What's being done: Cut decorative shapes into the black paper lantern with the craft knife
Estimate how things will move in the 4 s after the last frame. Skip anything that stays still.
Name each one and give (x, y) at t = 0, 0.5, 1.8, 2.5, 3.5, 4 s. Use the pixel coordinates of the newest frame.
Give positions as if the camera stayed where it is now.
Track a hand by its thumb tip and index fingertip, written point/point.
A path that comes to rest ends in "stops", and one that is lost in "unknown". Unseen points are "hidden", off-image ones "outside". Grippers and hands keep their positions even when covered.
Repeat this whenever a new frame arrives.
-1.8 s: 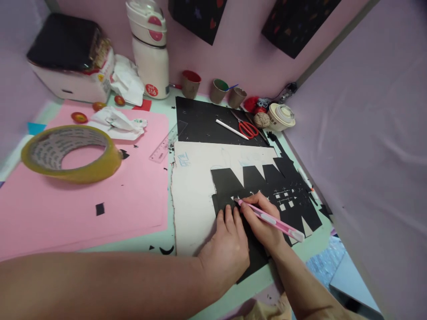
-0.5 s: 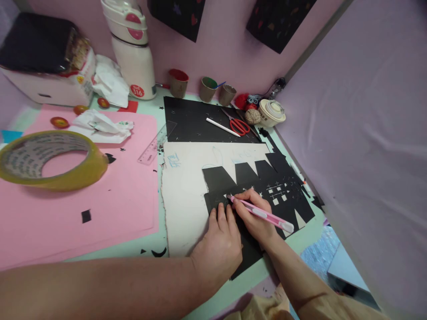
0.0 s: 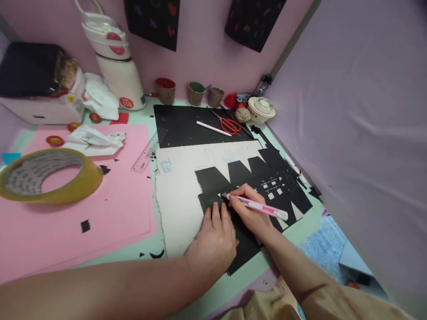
pink craft knife: (255, 205) (256, 201) (257, 199) (258, 197) (261, 220) (262, 212)
black paper lantern cutout: (252, 199) (254, 200) (259, 199) (259, 196) (255, 198) (265, 199)
left hand: (236, 235)/(229, 212) (231, 235)/(217, 199) (232, 235)/(224, 204) (210, 177)/(196, 159) (209, 202)/(203, 191) (218, 208)/(209, 197)
right hand: (230, 195)/(232, 200) (234, 192)/(235, 196) (235, 192)/(235, 194) (240, 189)/(240, 193) (242, 215)/(242, 216) (242, 209)/(242, 213)

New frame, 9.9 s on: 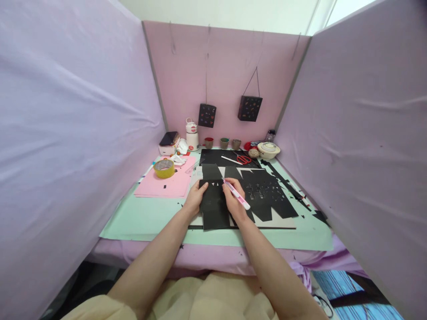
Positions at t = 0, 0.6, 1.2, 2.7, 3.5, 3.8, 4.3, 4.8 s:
pink craft knife: (237, 195) (231, 196) (239, 195) (238, 189) (232, 184) (234, 188) (233, 189) (231, 194)
black paper lantern cutout: (247, 194) (247, 194) (247, 193) (245, 201) (243, 197) (240, 193) stops
left hand: (209, 182)/(210, 180) (209, 181)/(210, 180) (207, 179)/(211, 179) (216, 212)/(216, 204) (223, 218)/(222, 204) (222, 216)/(221, 203) stops
right hand: (225, 184)/(224, 181) (220, 188)/(218, 186) (230, 184)/(230, 178) (223, 183)/(225, 185) (220, 186)/(222, 188) (221, 189)/(224, 191) (221, 189)/(222, 190) (219, 191)/(219, 191)

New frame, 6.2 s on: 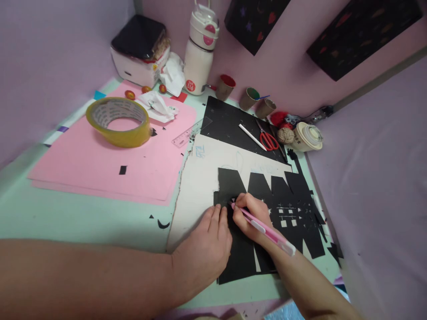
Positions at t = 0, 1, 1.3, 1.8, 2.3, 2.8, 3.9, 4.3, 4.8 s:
pink craft knife: (262, 228) (259, 226) (261, 228) (263, 227) (264, 217) (263, 222) (262, 218) (264, 219) (266, 219)
right hand: (236, 207)/(239, 213) (234, 205)/(234, 209) (235, 206)/(238, 212) (236, 206)/(239, 213) (238, 208)/(236, 204) (237, 210)/(236, 210) (236, 205)/(235, 209) (237, 204)/(237, 211) (239, 205)/(241, 213)

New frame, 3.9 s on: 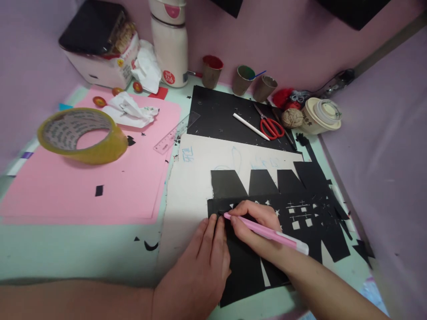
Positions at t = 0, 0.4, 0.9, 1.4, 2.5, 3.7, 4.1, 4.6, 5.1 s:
pink craft knife: (265, 232) (267, 232) (269, 232) (271, 232) (268, 231) (273, 227) (270, 228) (269, 233) (270, 232)
right hand: (232, 217)/(231, 221) (234, 215)/(234, 223) (236, 215)/(239, 225) (237, 214)/(242, 226) (235, 214)/(236, 224) (237, 211)/(236, 212) (236, 212)/(235, 216) stops

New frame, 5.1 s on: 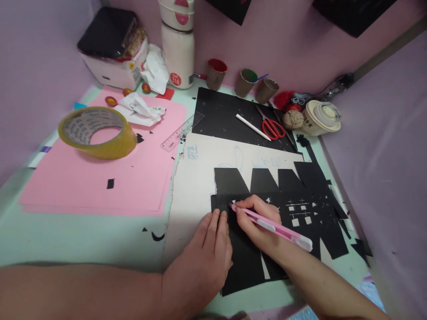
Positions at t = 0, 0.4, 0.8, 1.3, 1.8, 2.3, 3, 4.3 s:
pink craft knife: (270, 225) (268, 224) (269, 228) (272, 224) (268, 212) (276, 203) (284, 237) (274, 255)
black paper lantern cutout: (275, 220) (275, 220) (275, 220) (275, 220) (274, 221) (273, 222) (275, 220) (258, 191)
left hand: (233, 255)/(230, 226) (233, 254)/(229, 227) (234, 255)/(230, 226) (234, 255)/(229, 227) (234, 256)/(228, 228) (233, 256)/(229, 228) (241, 289)/(239, 236) (234, 287)/(232, 232)
right hand: (239, 208)/(237, 213) (236, 208)/(235, 210) (237, 209)/(236, 214) (240, 207)/(238, 207) (236, 204)/(242, 205) (241, 195)/(243, 196) (247, 212)/(253, 218) (245, 227)/(245, 233)

